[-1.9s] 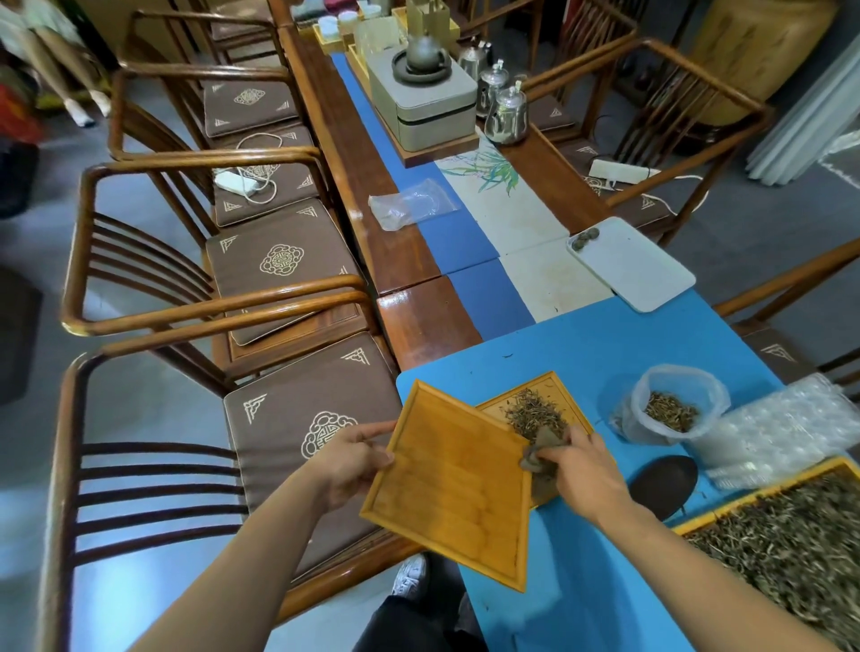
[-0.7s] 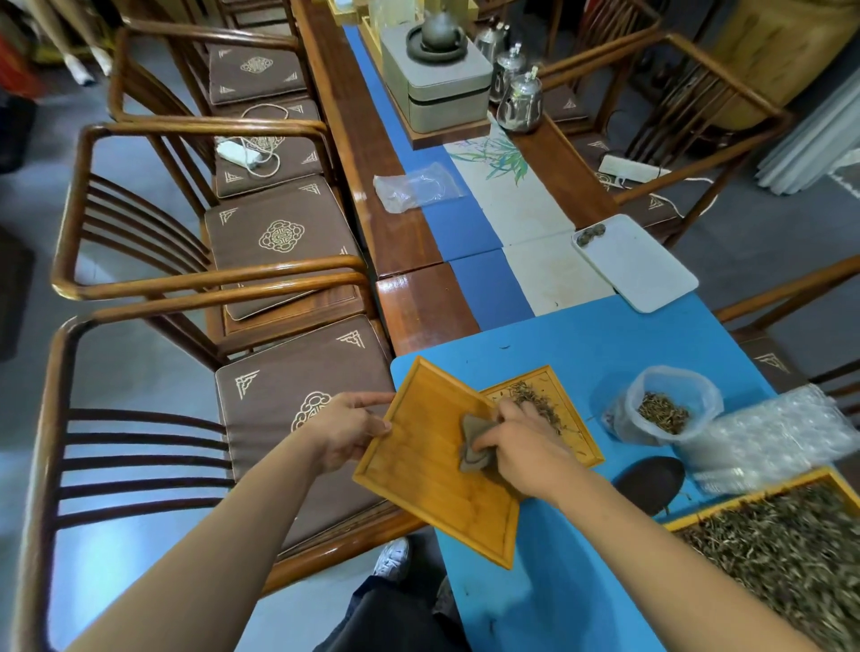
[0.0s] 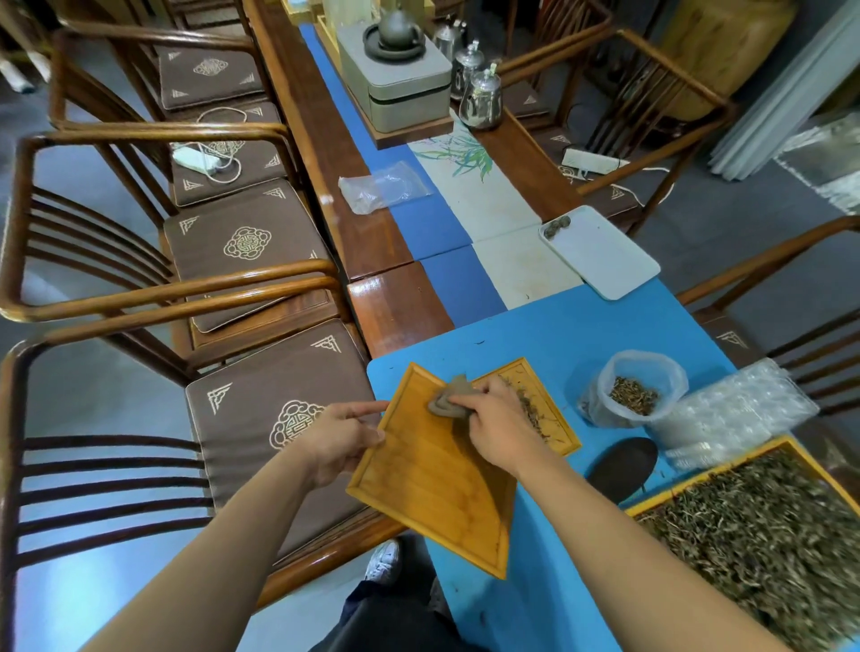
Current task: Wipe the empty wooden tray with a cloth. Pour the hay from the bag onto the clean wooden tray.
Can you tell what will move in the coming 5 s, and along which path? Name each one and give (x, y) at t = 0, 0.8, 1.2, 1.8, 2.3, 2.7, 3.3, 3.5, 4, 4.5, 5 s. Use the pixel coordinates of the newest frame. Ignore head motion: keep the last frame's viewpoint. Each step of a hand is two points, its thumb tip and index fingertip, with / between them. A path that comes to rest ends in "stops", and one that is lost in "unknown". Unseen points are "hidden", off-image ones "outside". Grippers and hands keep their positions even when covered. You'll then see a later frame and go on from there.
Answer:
square wooden tray: (438, 468) (438, 456) (433, 447) (529, 503) (573, 635) outside outside outside stops
gray-brown cloth: (453, 398) (430, 378) (507, 406) (673, 626) outside outside outside stops
clear plastic bag: (633, 390) (633, 390) (633, 390) (633, 390) (633, 390) (633, 390) (633, 390) (633, 390) (633, 390) (637, 388) (638, 427)
bunch of dried hay: (633, 395) (633, 395) (633, 395) (633, 395) (633, 395) (633, 395) (633, 395) (633, 395) (633, 395) (636, 396) (614, 442)
left hand: (379, 439)/(394, 407) (381, 436)/(392, 404) (368, 438)/(381, 403) (467, 462)/(488, 426) (517, 551)/(548, 534) (513, 581)/(547, 562) (524, 575)/(561, 569) (537, 573)/(565, 572) (573, 495)/(568, 471) (619, 385)/(605, 393) (654, 413)/(642, 425)
right hand: (474, 409)/(446, 395) (443, 396)/(424, 368) (515, 431)/(498, 402) (664, 624)/(679, 593) outside outside outside outside outside (690, 609)/(707, 591) (692, 576)/(705, 555)

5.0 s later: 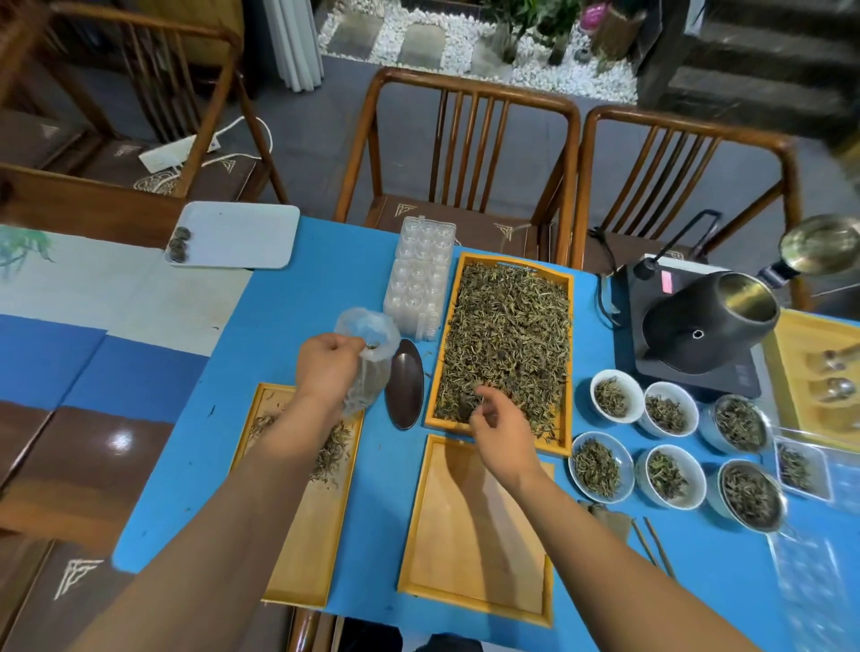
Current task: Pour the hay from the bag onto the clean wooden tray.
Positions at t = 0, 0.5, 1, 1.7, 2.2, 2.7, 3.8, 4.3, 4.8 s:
clear plastic bag: (365, 356) (505, 487) (519, 565) (497, 549) (489, 536) (489, 527) (502, 523) (484, 504) (395, 390)
bunch of dried hay: (363, 383) (508, 513) (521, 593) (504, 572) (484, 521) (473, 480) (474, 494) (483, 529) (483, 529)
left hand: (359, 339)/(362, 355) (470, 461)/(478, 467) (504, 525)/(500, 526) (512, 527)/(509, 535) (487, 501)/(495, 533) (484, 498)/(495, 538) (479, 475)/(500, 540) (470, 479)/(476, 519) (391, 402)/(383, 378)
right hand: (478, 409)/(475, 387) (559, 469)/(510, 461) (558, 540)/(522, 542) (523, 525)/(510, 550) (519, 503)/(516, 541) (519, 489)/(519, 525) (525, 485)/(528, 514) (507, 467)/(511, 495) (422, 408)/(415, 399)

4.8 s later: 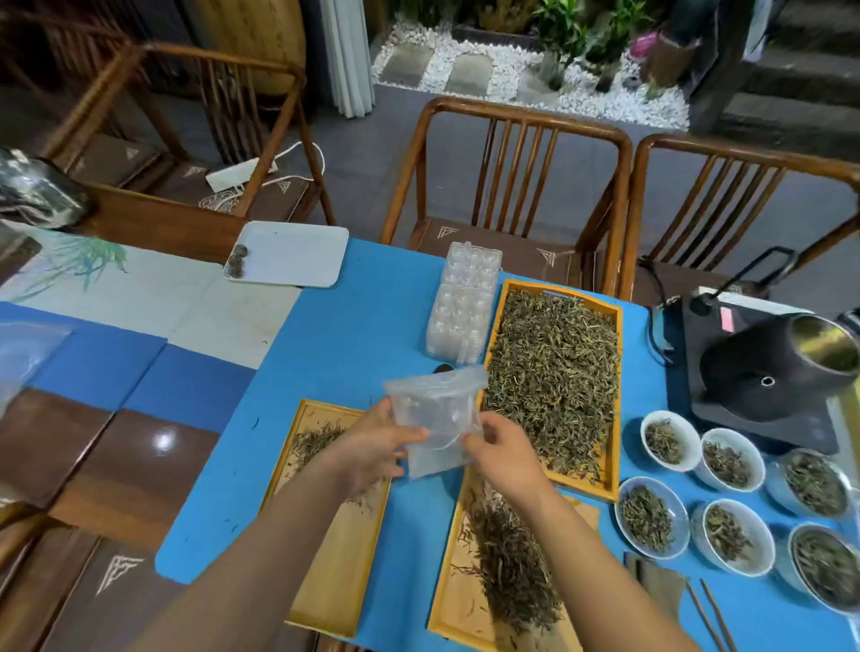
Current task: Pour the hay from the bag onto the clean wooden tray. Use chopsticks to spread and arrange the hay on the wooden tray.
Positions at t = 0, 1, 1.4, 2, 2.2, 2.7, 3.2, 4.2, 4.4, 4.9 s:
square wooden tray: (516, 567) (516, 567) (516, 567) (521, 569) (522, 568) (512, 564) (505, 525) (530, 490) (535, 487) (544, 492)
clear plastic bag: (437, 419) (405, 374) stops
wooden chopsticks: (711, 617) (711, 617) (711, 617) (735, 636) (736, 634) (688, 577) (647, 560) (608, 552) (595, 564) (591, 608)
bunch of dried hay: (512, 562) (512, 562) (512, 562) (529, 566) (531, 564) (547, 571) (539, 527) (544, 487) (547, 485) (551, 498)
left hand: (433, 433)/(426, 406) (365, 452)/(367, 420) (447, 563)/(440, 540) (450, 552)/(445, 548) (453, 553)/(448, 546) (444, 559)/(449, 536) (429, 533)/(437, 512) (456, 495)/(464, 474) (461, 492)/(466, 469) (464, 496)/(472, 477)
right hand: (465, 441)/(457, 431) (521, 499)/(528, 472) (716, 627)/(717, 610) outside/(731, 643) outside/(730, 647) (668, 596)/(670, 577) (636, 568)/(634, 540) (606, 565)/(593, 521) (596, 572)/(581, 532) (597, 609)/(571, 564)

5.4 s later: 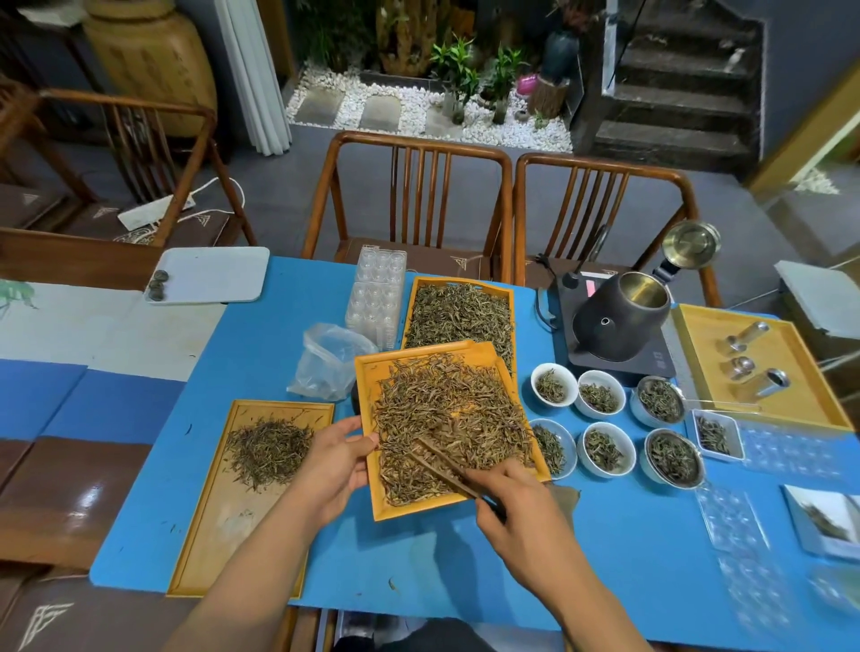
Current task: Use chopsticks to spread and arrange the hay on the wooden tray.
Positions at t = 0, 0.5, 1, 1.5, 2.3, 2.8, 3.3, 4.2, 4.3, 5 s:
square wooden tray: (447, 428) (451, 441) (458, 450) (451, 446) (450, 445) (444, 435) (444, 435) (437, 428) (431, 420) (430, 396)
wooden chopsticks: (450, 472) (446, 427) (435, 419) (433, 433) (495, 423) (526, 429) (528, 418) (540, 422) (537, 437) (532, 443)
bunch of dried hay: (446, 425) (444, 438) (444, 447) (440, 444) (447, 445) (444, 435) (444, 437) (437, 428) (431, 420) (430, 395)
left hand: (378, 440)/(384, 422) (384, 449)/(388, 430) (388, 458)/(397, 441) (380, 454)/(388, 436) (380, 453)/(385, 433) (370, 443)/(383, 428) (368, 444)/(383, 427) (361, 434)/(376, 418) (357, 428)/(372, 413) (358, 406)/(371, 391)
right hand: (477, 497)/(454, 466) (468, 453)/(453, 427) (456, 443)/(445, 411) (457, 457)/(442, 426) (519, 449)/(499, 425) (551, 461)/(533, 438) (552, 450)/(534, 427) (558, 454)/(542, 425) (564, 475)/(544, 444) (560, 475)/(536, 445)

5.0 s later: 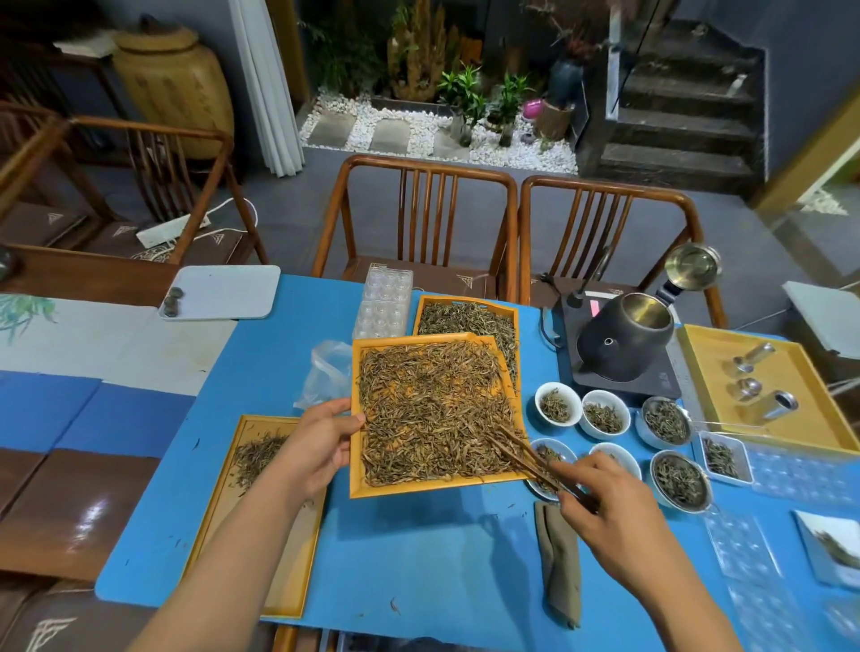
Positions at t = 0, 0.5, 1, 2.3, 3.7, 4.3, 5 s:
square wooden tray: (434, 414) (442, 418) (439, 422) (446, 435) (437, 429) (437, 443) (456, 497)
wooden chopsticks: (533, 462) (517, 455) (501, 475) (478, 449) (525, 430) (567, 448) (614, 552)
bunch of dried hay: (434, 413) (442, 418) (439, 422) (444, 435) (437, 431) (439, 444) (456, 495)
left hand: (363, 423)/(376, 408) (369, 428)/(383, 413) (367, 428)/(382, 415) (371, 439)/(385, 423) (359, 432)/(376, 417) (365, 448)/(380, 433) (391, 511)/(400, 491)
right hand: (562, 495)/(538, 465) (551, 485)/(528, 455) (541, 501)/(509, 474) (510, 470)/(487, 442) (549, 461)/(533, 433) (573, 479)/(573, 459) (613, 579)/(623, 572)

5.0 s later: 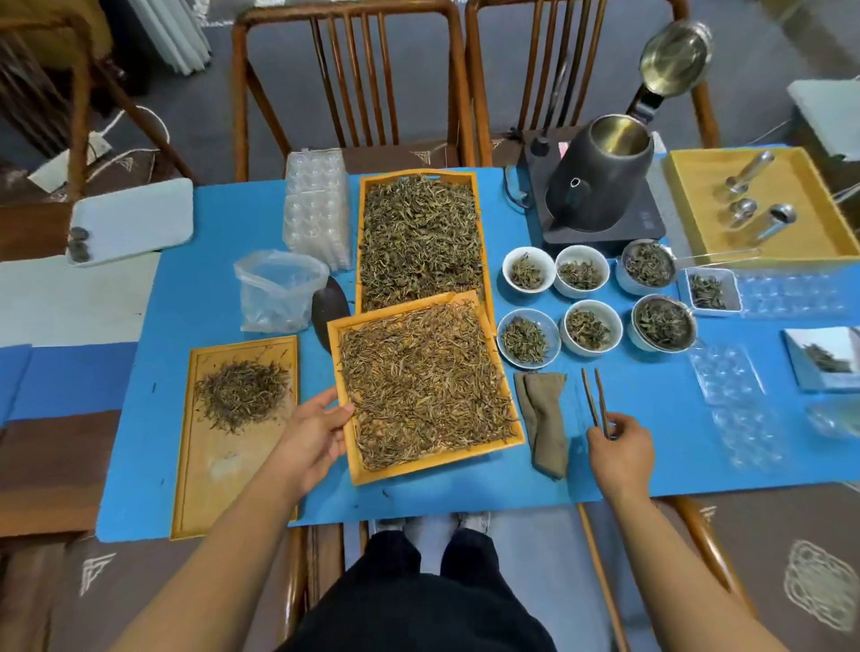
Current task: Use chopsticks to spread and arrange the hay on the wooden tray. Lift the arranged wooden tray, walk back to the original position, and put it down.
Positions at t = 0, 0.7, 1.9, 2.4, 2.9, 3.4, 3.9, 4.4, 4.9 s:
square wooden tray: (422, 386) (405, 388) (97, 309) outside hidden hidden hidden hidden hidden
bunch of dried hay: (422, 384) (404, 387) (97, 306) outside hidden hidden hidden hidden hidden
left hand: (355, 413)/(360, 392) (331, 420)/(329, 396) outside outside unknown
right hand: (596, 430)/(607, 421) (586, 404)/(590, 402) (206, 253)/(208, 247) outside unknown

